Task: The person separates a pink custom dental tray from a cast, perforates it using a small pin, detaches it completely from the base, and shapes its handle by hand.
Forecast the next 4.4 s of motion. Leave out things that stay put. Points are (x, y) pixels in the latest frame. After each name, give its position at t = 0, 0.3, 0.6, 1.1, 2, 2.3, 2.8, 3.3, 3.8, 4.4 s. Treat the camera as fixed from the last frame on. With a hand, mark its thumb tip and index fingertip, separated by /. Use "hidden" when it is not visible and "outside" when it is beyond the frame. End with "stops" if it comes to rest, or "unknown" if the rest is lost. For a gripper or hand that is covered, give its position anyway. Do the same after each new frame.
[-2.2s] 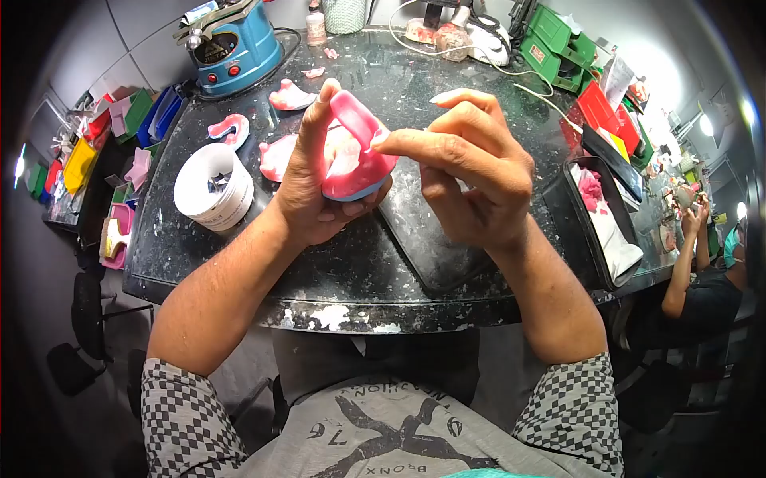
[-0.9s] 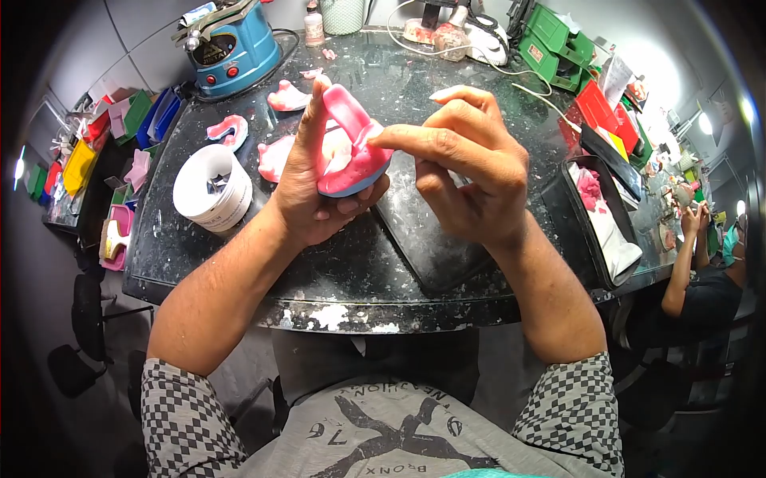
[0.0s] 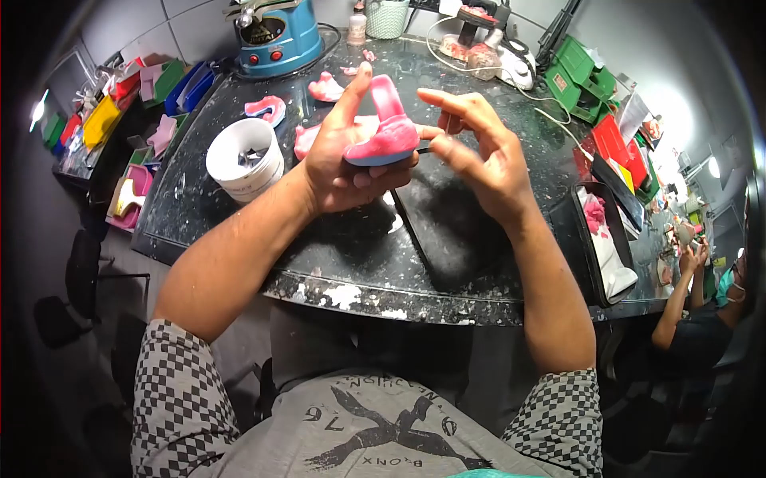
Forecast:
pink dental tray with handle on blue cast: (384, 133) (388, 147) (425, 116) (419, 104) (414, 124) (416, 126) stops
small metal pin: hidden hidden hidden hidden (437, 119) (440, 122) (436, 129) (466, 115) stops
left hand: (356, 63)/(431, 131) (364, 65)/(427, 143) (353, 62)/(421, 83) (414, 132)/(419, 90) (423, 152)/(409, 113) (422, 152)/(406, 111) (420, 155)/(410, 116) (418, 155)/(426, 105) (415, 163)/(431, 111) (417, 166)/(429, 113)
right hand: (430, 144)/(426, 97) (417, 181)/(413, 135) (446, 148)/(446, 109) (455, 124)/(447, 95) (450, 135)/(453, 109) (449, 131)/(457, 111) (447, 138)/(448, 119) (476, 118)/(481, 105) (477, 123)/(478, 106) (471, 128)/(476, 110)

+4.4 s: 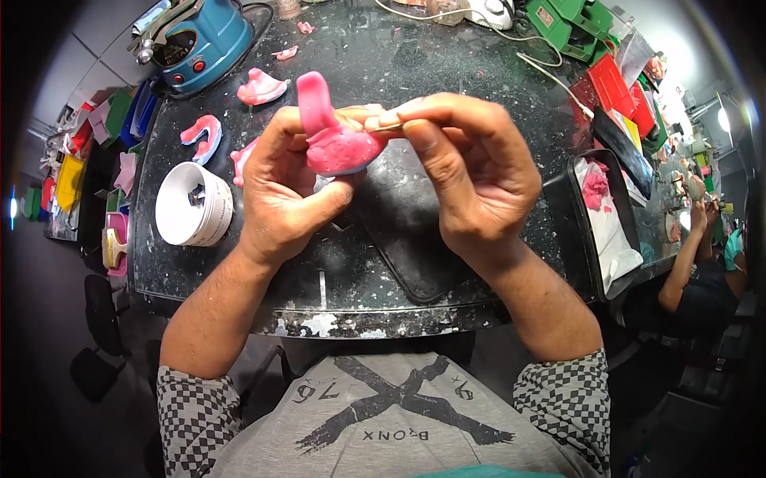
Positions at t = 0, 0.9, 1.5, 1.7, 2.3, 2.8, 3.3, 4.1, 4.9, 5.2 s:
pink dental tray with handle on blue cast: (340, 141) (329, 139) (323, 142) (320, 150) (319, 154) (310, 134) (317, 120) (313, 132) (323, 143) (320, 143)
small metal pin: (389, 127) (374, 146) (381, 142) (368, 153) (366, 158) hidden hidden hidden (377, 129) (376, 134)
left hand: (348, 184)/(345, 120) (344, 180)/(325, 113) (338, 183)/(322, 116) (342, 189)/(324, 131) (333, 191)/(321, 135) (327, 173)/(306, 108) (332, 153)/(306, 89) (338, 161)/(305, 118) (326, 181)/(320, 121) (326, 176)/(317, 101)
right hand: (397, 140)/(398, 112) (381, 158)/(388, 131) (390, 155)/(399, 126) (382, 163)/(391, 134) (373, 170)/(381, 140) (396, 157)/(360, 96) (392, 135)/(400, 84) (460, 81)/(438, 70) (390, 143)/(394, 109) (390, 139)/(391, 118)

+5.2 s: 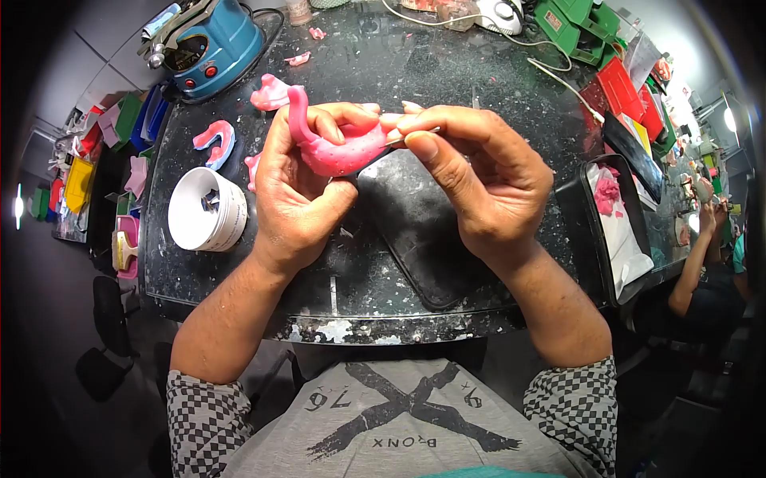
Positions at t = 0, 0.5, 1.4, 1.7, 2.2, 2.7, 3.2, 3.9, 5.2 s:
pink dental tray with handle on blue cast: (339, 148) (339, 148) (331, 151) (333, 152) (335, 155) (334, 155) (344, 127) (388, 152) (389, 152)
small metal pin: (397, 140) (386, 147) (399, 139) (395, 143) (404, 141) (392, 147) (403, 171) (419, 205) (419, 205)
left hand: (344, 181)/(336, 106) (347, 182)/(338, 124) (342, 182)/(322, 139) unknown
right hand: (411, 145)/(412, 124) (404, 157)/(403, 135) (415, 151)/(415, 128) (420, 147)/(416, 127) (424, 151)/(423, 131) (410, 157)/(409, 138) (438, 106)/(428, 91) (394, 144)/(393, 105) (405, 126)/(407, 59)

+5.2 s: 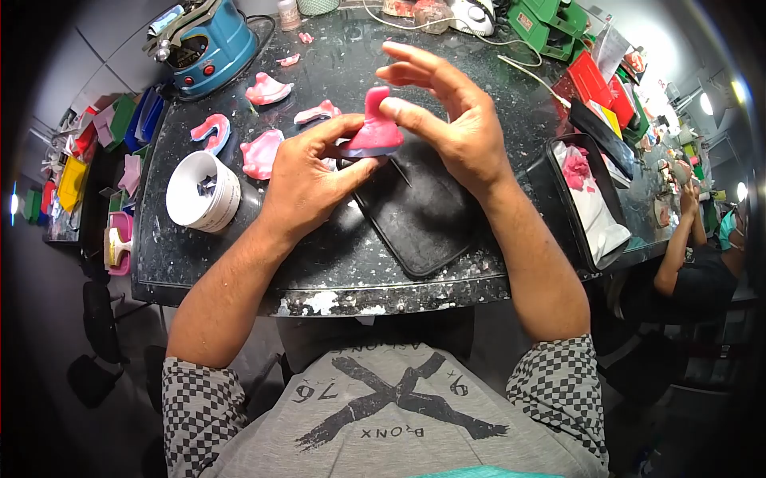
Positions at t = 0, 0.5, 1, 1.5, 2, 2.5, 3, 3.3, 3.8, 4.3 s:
pink dental tray with handle on blue cast: (375, 131) (343, 117) (344, 127) (357, 115) (355, 119) (360, 138) (363, 144) (349, 138) (337, 143) (337, 146)
left hand: (370, 164)/(370, 121) (344, 144)/(341, 96) (348, 151)/(351, 98) (362, 147)/(352, 104) (353, 153)/(354, 102) (360, 163)/(368, 119) (361, 170)/(373, 120) (352, 172)/(357, 126) stops
right hand: (387, 105)/(388, 51) (376, 126)/(365, 103) (369, 133)/(360, 112) (389, 118)/(385, 90) (374, 144)/(372, 98) (383, 126)/(380, 106) (380, 138)/(375, 118) (373, 150)/(368, 118) (369, 164)/(358, 134) (363, 163)/(357, 131)

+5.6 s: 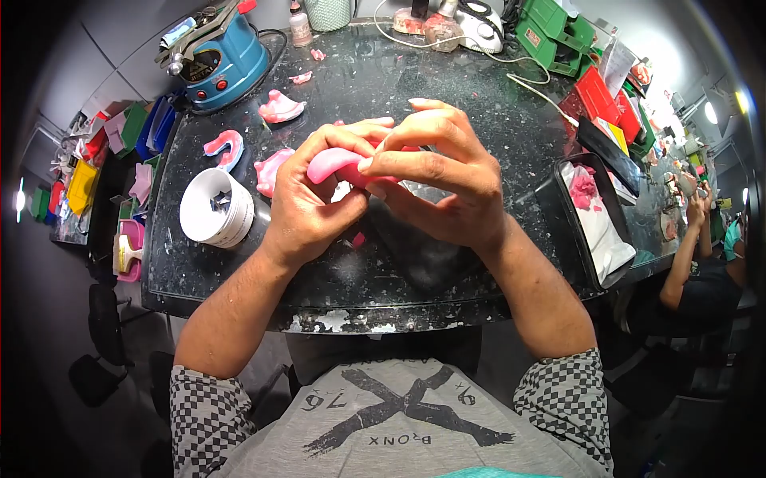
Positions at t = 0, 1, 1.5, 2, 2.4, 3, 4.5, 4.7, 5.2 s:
pink dental tray with handle on blue cast: (351, 168) (365, 140) (377, 150) (354, 133) (367, 126) (367, 148) (350, 177) (349, 175) (358, 179)
left hand: (365, 192)/(372, 150) (376, 167)/(368, 118) (372, 178)/(376, 130) (372, 153)/(355, 122) (372, 154)/(353, 114) (343, 135)/(356, 116) (335, 133)/(381, 143) (330, 132)/(383, 139) (345, 144)/(385, 141)
right hand: (380, 187)/(370, 166) (391, 153)/(396, 103) (399, 138)/(397, 118) (393, 151)/(390, 115) (363, 185)/(380, 99) (405, 156)/(379, 116) (396, 160)/(381, 145) stops

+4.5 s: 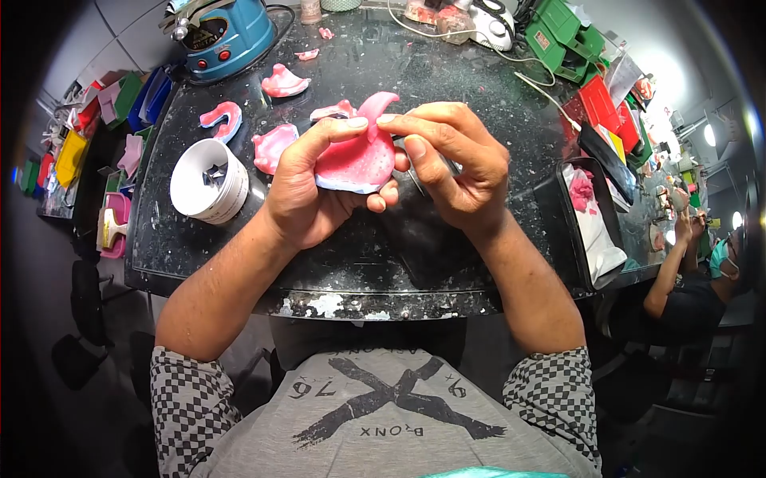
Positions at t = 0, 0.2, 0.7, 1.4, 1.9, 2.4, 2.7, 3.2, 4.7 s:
pink dental tray with handle on blue cast: (358, 155) (358, 153) (367, 158) (362, 127) (377, 118) (378, 120) (380, 123) (384, 122) (384, 117)
left hand: (348, 109)/(392, 123) (344, 106)/(395, 119) (358, 119)/(397, 123) (330, 108)/(367, 86) (336, 119)/(353, 88) (343, 119)/(374, 83) (346, 126)/(380, 90) (348, 129)/(379, 91) (345, 113)/(376, 89)
right hand: (410, 141)/(396, 125) (412, 140)/(398, 122) (411, 138)/(399, 125) (383, 146)/(384, 109) (392, 154)/(394, 104) (392, 155)/(395, 100) (393, 160)/(389, 105) (393, 158)/(394, 110) (400, 147)/(397, 113)

